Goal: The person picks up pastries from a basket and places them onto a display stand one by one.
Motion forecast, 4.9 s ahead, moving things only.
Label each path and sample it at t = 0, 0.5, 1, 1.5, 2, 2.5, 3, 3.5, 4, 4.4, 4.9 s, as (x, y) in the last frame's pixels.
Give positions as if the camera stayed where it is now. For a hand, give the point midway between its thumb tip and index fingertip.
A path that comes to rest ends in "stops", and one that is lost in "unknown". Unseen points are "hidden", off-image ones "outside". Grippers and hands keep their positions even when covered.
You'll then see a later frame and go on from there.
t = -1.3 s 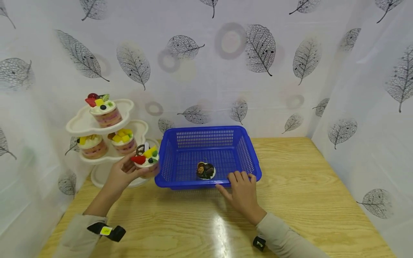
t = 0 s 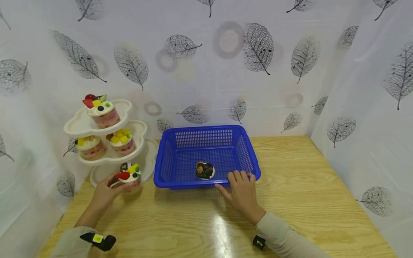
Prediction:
pink cake with strawberry and fruit topping: (130, 177) (114, 174) (102, 175) stops
left hand: (125, 176) (111, 172) (101, 172) (98, 172) (104, 171) (104, 171) (101, 175) (120, 181) (173, 169) (192, 169) (199, 171)

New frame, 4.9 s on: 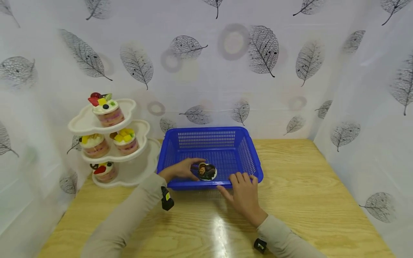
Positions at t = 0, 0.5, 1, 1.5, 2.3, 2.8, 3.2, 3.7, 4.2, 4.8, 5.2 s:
pink cake with chocolate topping: (207, 171) (207, 172) (207, 172) (206, 167) (181, 149) (158, 149) (147, 155) (140, 169) (138, 179) (134, 173) (133, 169)
left hand: (202, 172) (204, 173) (204, 174) (205, 168) (179, 150) (157, 150) (145, 154) (136, 169) (136, 178) (131, 173) (130, 167)

